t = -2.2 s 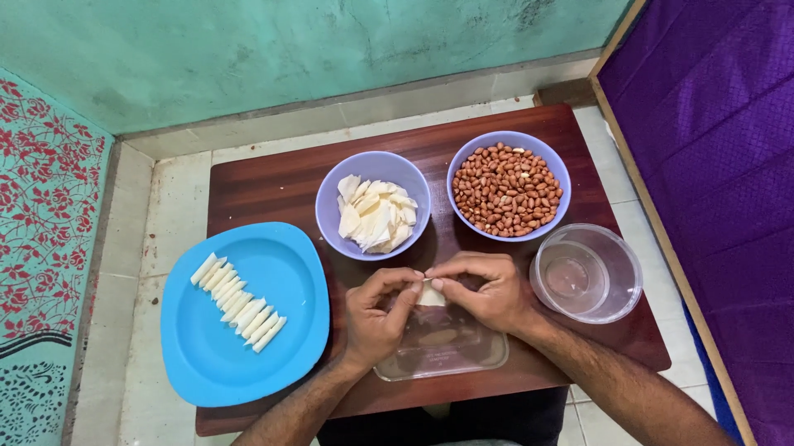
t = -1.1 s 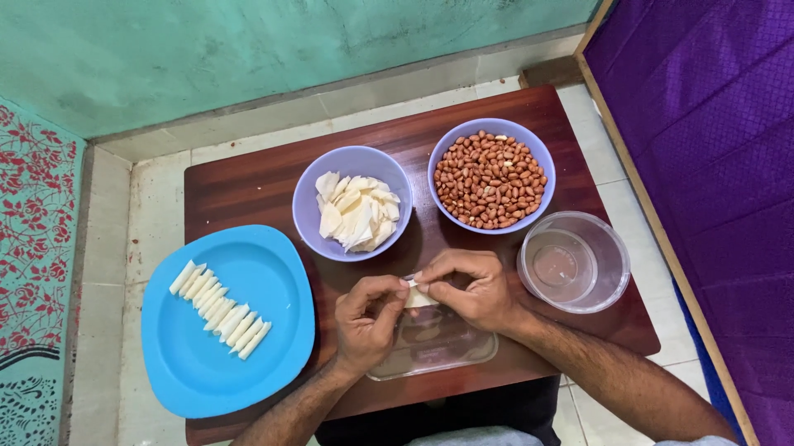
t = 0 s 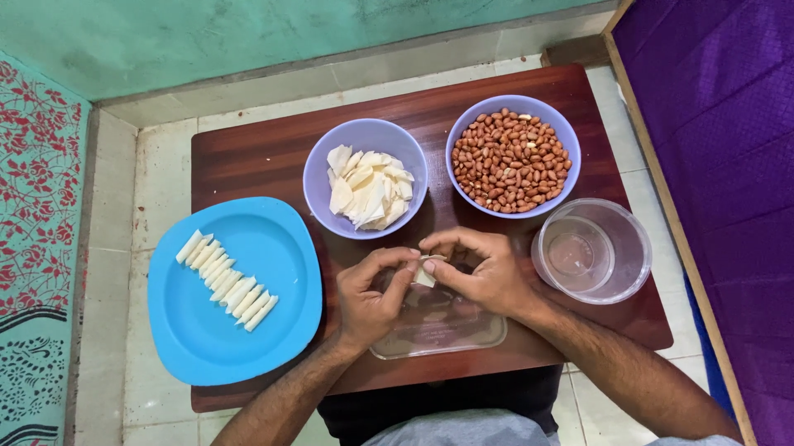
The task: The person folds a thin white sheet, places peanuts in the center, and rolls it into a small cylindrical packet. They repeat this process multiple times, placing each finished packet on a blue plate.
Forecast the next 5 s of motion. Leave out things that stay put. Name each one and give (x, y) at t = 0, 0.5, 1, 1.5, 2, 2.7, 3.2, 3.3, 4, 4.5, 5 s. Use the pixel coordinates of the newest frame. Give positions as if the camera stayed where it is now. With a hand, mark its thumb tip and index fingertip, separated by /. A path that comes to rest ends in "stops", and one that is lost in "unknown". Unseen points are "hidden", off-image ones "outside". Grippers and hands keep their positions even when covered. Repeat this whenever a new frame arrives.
thin white square sheet: (426, 271) (421, 265) (427, 257) (416, 241) (417, 243) (439, 265) (447, 267) (447, 267) (452, 284) (423, 247) (418, 243)
left hand: (415, 259)/(419, 253) (407, 258)/(411, 252) (419, 264)/(423, 260) (420, 262)/(418, 253) (411, 260)/(407, 244) (440, 283)/(419, 269) (441, 281)/(426, 281) (439, 280)/(428, 282) (452, 296)/(457, 290) (431, 270)/(424, 251) (422, 262)/(410, 242)
right hand: (427, 262)/(421, 248) (428, 263)/(424, 237) (437, 257)/(429, 252) (436, 255)/(428, 247) (437, 256)/(430, 241) (438, 242)/(435, 224) (440, 236)/(431, 227) (441, 235)/(431, 228) (436, 237)/(422, 231) (436, 250)/(433, 214) (425, 257)/(419, 237)

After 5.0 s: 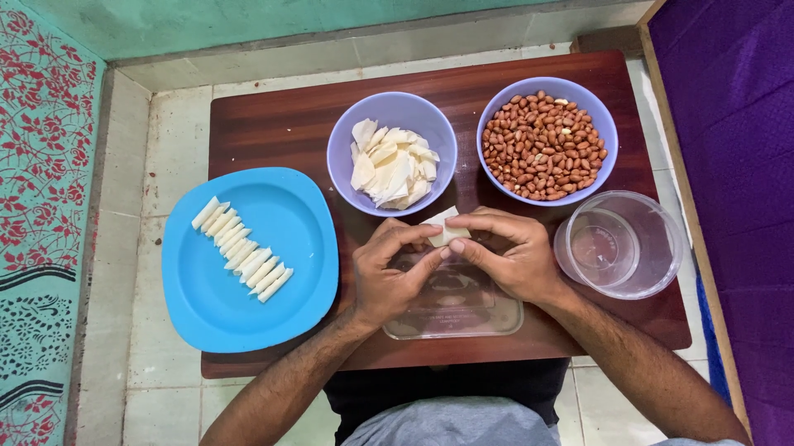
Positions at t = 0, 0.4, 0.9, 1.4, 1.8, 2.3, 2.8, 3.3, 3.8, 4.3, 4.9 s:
thin white square sheet: (445, 228) (440, 222) (438, 219) (441, 221) (440, 221) (440, 223) (449, 225) (461, 268) (453, 273) (435, 295) (433, 297)
left hand: (448, 248)/(438, 226) (449, 244)/(444, 232) (445, 241)/(438, 226) (451, 246)/(441, 227) (448, 244)/(441, 234) (447, 246)/(442, 238) (448, 249)/(441, 231) (444, 251)/(436, 215) (442, 259)/(433, 220) (420, 276)/(423, 251) (418, 301)/(431, 293)
right hand: (452, 243)/(447, 221) (451, 239)/(448, 233) (451, 237)/(445, 229) (454, 234)/(451, 230) (454, 238)/(450, 237) (456, 240)/(452, 240) (464, 236)/(459, 214) (460, 231)/(445, 211) (454, 242)/(446, 215) (445, 282)/(432, 266) (447, 306)/(443, 302)

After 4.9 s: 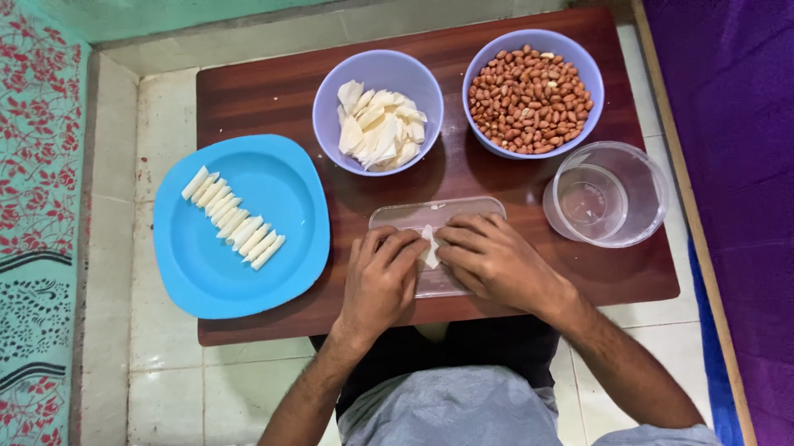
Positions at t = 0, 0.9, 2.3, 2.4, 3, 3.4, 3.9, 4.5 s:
thin white square sheet: (429, 247) (438, 256) stops
left hand: (415, 255)/(427, 245) (440, 274)/(439, 255) (485, 196)/(501, 108) (484, 193)/(488, 129) (480, 155)/(497, 119) (478, 137)/(495, 113) (485, 139)/(505, 112) (485, 122)/(509, 109)
right hand: (443, 257)/(439, 254) (443, 268)/(442, 255) (521, 187)/(509, 129) (511, 184)/(502, 133) (519, 139)/(506, 124) (512, 127)/(502, 110) (529, 126)/(510, 114) (523, 139)/(510, 125)

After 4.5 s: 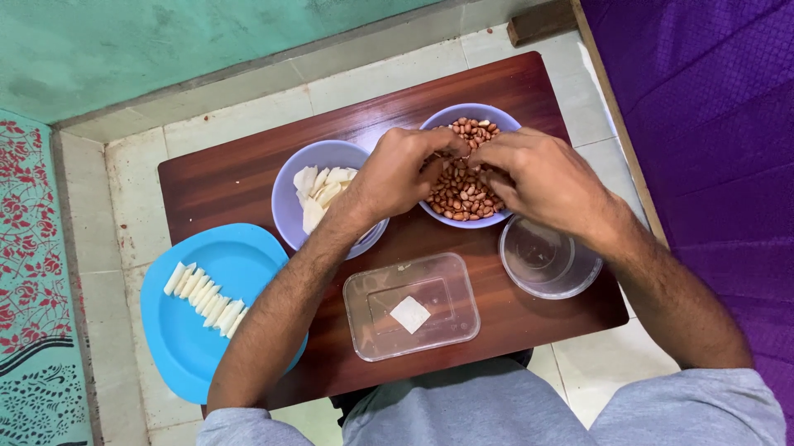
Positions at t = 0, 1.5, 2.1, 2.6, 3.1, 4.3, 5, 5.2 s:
left hand: (445, 164)/(465, 152) (455, 165)/(459, 155) (452, 180)/(451, 170) (454, 179)/(454, 170) (460, 167)/(452, 158) (451, 173)/(444, 161) (452, 185)/(452, 175) (454, 184)/(455, 172)
right hand: (484, 178)/(469, 164) (492, 210)/(492, 203) (482, 184)/(482, 175) (490, 174)/(482, 166) (509, 164)/(497, 152) (479, 192)/(477, 182) (497, 169)/(494, 167) (485, 178)/(487, 174)

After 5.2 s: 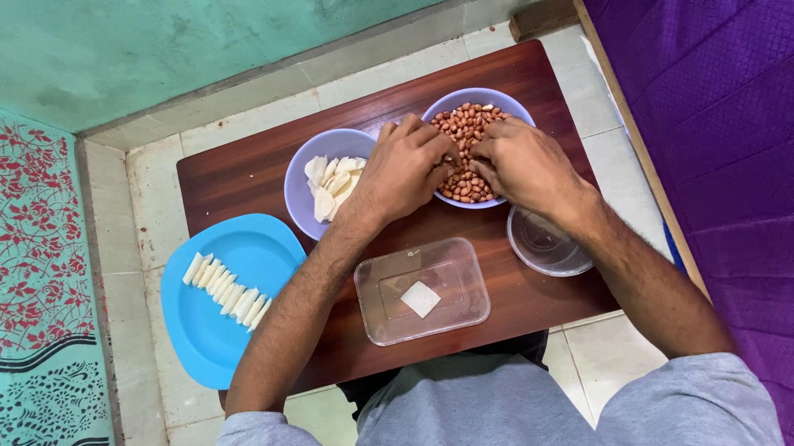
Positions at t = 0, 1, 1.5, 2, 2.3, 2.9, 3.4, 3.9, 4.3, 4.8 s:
thin white square sheet: (421, 299) (421, 299) (421, 299) (421, 299) (421, 299) (423, 279) (421, 273) (421, 270) stops
left hand: (448, 171)/(448, 158) (437, 166)/(436, 150) (436, 153)/(453, 137) (431, 234)/(438, 233) (420, 315)/(420, 308) (424, 295)/(418, 286) (423, 292)/(420, 286) stops
right hand: (478, 165)/(480, 161) (487, 157)/(480, 154) (486, 149)/(478, 145) (481, 189)/(474, 181) (458, 293)/(444, 287) (438, 288)/(433, 282) (435, 282)/(427, 277) (434, 287)/(429, 281) stops

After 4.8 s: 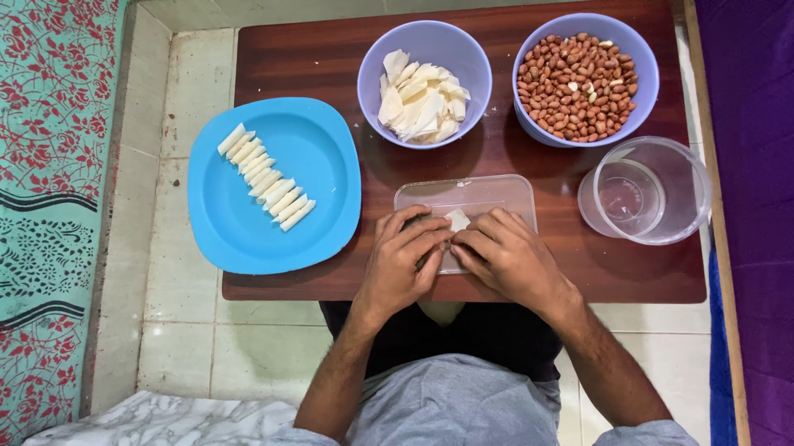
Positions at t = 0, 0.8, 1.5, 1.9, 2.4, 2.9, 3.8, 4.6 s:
thin white square sheet: (457, 223) (447, 225) stops
left hand: (444, 245)/(451, 239) (445, 248)/(449, 238) (445, 246)/(444, 242) (445, 242)/(440, 243) (443, 243)/(441, 241) (444, 241)/(442, 239) (438, 242)/(434, 243) (440, 235)/(440, 234)

